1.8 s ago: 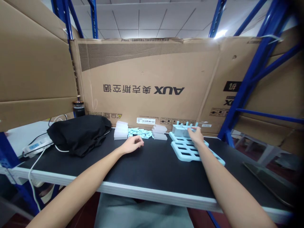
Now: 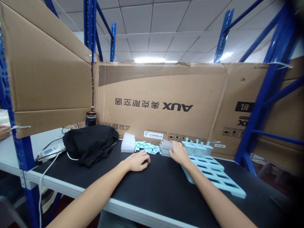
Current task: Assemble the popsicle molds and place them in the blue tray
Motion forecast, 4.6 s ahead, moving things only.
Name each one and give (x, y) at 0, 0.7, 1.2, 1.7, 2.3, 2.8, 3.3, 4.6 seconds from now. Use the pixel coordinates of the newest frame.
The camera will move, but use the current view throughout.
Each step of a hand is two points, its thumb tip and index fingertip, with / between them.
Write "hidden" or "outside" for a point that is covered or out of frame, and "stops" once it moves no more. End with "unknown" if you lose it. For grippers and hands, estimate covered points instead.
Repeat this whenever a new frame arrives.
translucent popsicle cup: (166, 145) (164, 146) (155, 146) (150, 154) (150, 154) (150, 154) (150, 154) (146, 156)
light blue slotted mold lid: hidden hidden (150, 161) (150, 162) (150, 163) (150, 162) (147, 160) (147, 149)
left hand: (147, 164)/(150, 164) (147, 161)/(148, 158) (148, 163)/(149, 161) (147, 164)/(146, 155) (148, 165)/(145, 155) (148, 165)/(146, 155) (149, 163)/(146, 153) (148, 155)/(148, 150)
right hand: (172, 149)/(171, 142) (167, 142)/(167, 140) (154, 146)/(153, 142) (154, 154)/(150, 148) (153, 156)/(150, 151) (154, 157)/(150, 153) (151, 158)/(149, 153) (147, 144)/(146, 142)

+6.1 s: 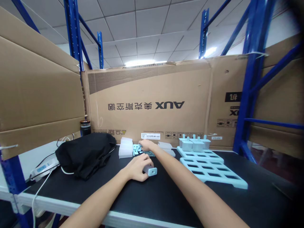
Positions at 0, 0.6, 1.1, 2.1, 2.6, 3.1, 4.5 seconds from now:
translucent popsicle cup: (148, 170) (148, 169) (147, 160) (146, 160) (146, 160) (148, 162) (210, 146)
light blue slotted mold lid: (152, 172) (152, 170) (147, 154) (146, 153) (146, 152) (147, 153) (210, 142)
light blue popsicle stick: hidden hidden (152, 133) (147, 149) (146, 148) (149, 149) hidden
left hand: (147, 173)/(153, 168) (147, 173)/(153, 168) (150, 161)/(149, 156) (150, 160)/(146, 157) (150, 161)/(146, 157) (148, 163)/(147, 160) (151, 164)/(152, 164)
right hand: (143, 148)/(140, 145) (144, 146)/(141, 145) (153, 139)/(151, 139) (160, 154)/(157, 150) unknown

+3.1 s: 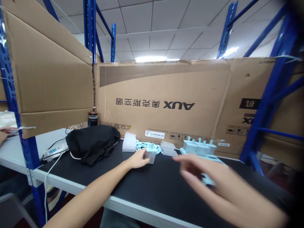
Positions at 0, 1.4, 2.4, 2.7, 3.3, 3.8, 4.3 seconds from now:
translucent popsicle cup: (151, 158) (215, 151) hidden hidden hidden (215, 153) (215, 153)
light blue slotted mold lid: (151, 150) (216, 147) hidden hidden hidden (216, 148) (216, 148)
light blue popsicle stick: (152, 146) hidden hidden hidden hidden (215, 144) (215, 144)
translucent popsicle cup: (168, 145) (168, 145) (168, 145) (168, 145) (168, 145) (168, 151) (168, 153)
left hand: (150, 159)/(150, 156) (153, 161)/(154, 161) (153, 161)/(154, 162) (153, 162)/(154, 162) (151, 161)/(152, 161) (146, 155)/(147, 152) (153, 162)/(153, 161)
right hand: (176, 173)/(169, 158) (211, 147)/(219, 147) (208, 148)/(209, 144) (204, 151)/(200, 147) (204, 149)/(201, 146) (172, 156)/(169, 151) (169, 157)/(167, 150)

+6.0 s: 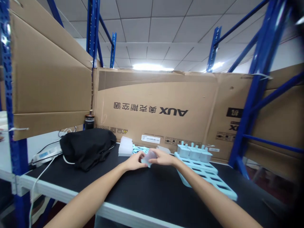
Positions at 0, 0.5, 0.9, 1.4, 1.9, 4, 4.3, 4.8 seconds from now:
translucent popsicle cup: (150, 157) (141, 156) (143, 158) (145, 159) (144, 158) (212, 162) stops
light blue slotted mold lid: (146, 163) (143, 149) (144, 151) (146, 151) (145, 151) hidden (213, 157) (213, 157)
light blue popsicle stick: hidden hidden hidden (151, 140) (147, 144) (214, 153) stops
left hand: (148, 165)/(146, 157) (144, 152)/(141, 148) (146, 157)/(142, 152) (146, 160)/(144, 152) (146, 160)/(144, 153) (157, 166)/(154, 163) (152, 164)/(151, 158) (149, 167)/(148, 162)
right hand: (151, 162)/(150, 158) (148, 153)/(145, 149) (142, 157)/(141, 155) (149, 138)/(148, 134) (148, 144)/(146, 141) (207, 154)/(219, 148) (171, 150)/(169, 145) (166, 154)/(165, 149)

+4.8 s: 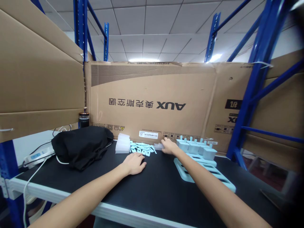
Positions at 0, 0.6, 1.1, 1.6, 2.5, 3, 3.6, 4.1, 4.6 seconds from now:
translucent popsicle cup: (159, 146) (148, 145) (153, 148) (154, 152) (151, 156) (149, 157) (140, 157) (143, 158) (143, 157)
light blue slotted mold lid: hidden hidden (149, 159) (148, 163) (151, 164) (148, 164) (141, 149) (144, 151) (144, 149)
light blue popsicle stick: hidden hidden hidden hidden hidden hidden hidden (156, 155) (147, 138)
left hand: (147, 163)/(145, 159) (146, 162)/(144, 157) (150, 166)/(147, 163) (151, 168)/(148, 161) (148, 167)/(147, 157) (148, 167)/(146, 156) (145, 152)/(141, 148) (147, 158)/(144, 151) (145, 158)/(143, 147)
right hand: (164, 149)/(163, 145) (151, 151)/(148, 145) (156, 156)/(152, 148) (156, 157)/(151, 148) (155, 160)/(151, 153) (151, 164)/(148, 154) (154, 151)/(153, 149) (156, 155)/(154, 153) (148, 141)/(146, 139)

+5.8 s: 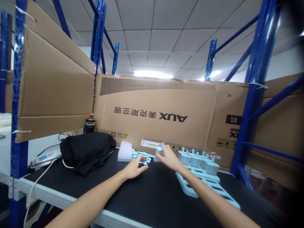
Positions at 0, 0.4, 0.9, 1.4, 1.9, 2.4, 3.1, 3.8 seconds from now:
translucent popsicle cup: (159, 155) (177, 159) (199, 165) (197, 166) (199, 166) stops
light blue slotted mold lid: (160, 149) (177, 154) (199, 160) (197, 160) (199, 161) stops
light blue popsicle stick: (162, 145) (198, 152) hidden hidden hidden (202, 158) stops
left hand: (147, 168)/(147, 161) (147, 173)/(147, 170) (147, 173)/(146, 170) (147, 173)/(147, 169) (147, 173)/(146, 169) (146, 172)/(146, 168) (146, 171)/(144, 170) (159, 173)/(157, 172)
right hand: (158, 153)/(160, 148) (196, 158)/(201, 157) (198, 162)/(203, 162) (200, 161)/(203, 163) (184, 153)/(186, 155) (160, 161)/(157, 156) (158, 159)/(157, 156) (165, 160)/(165, 157)

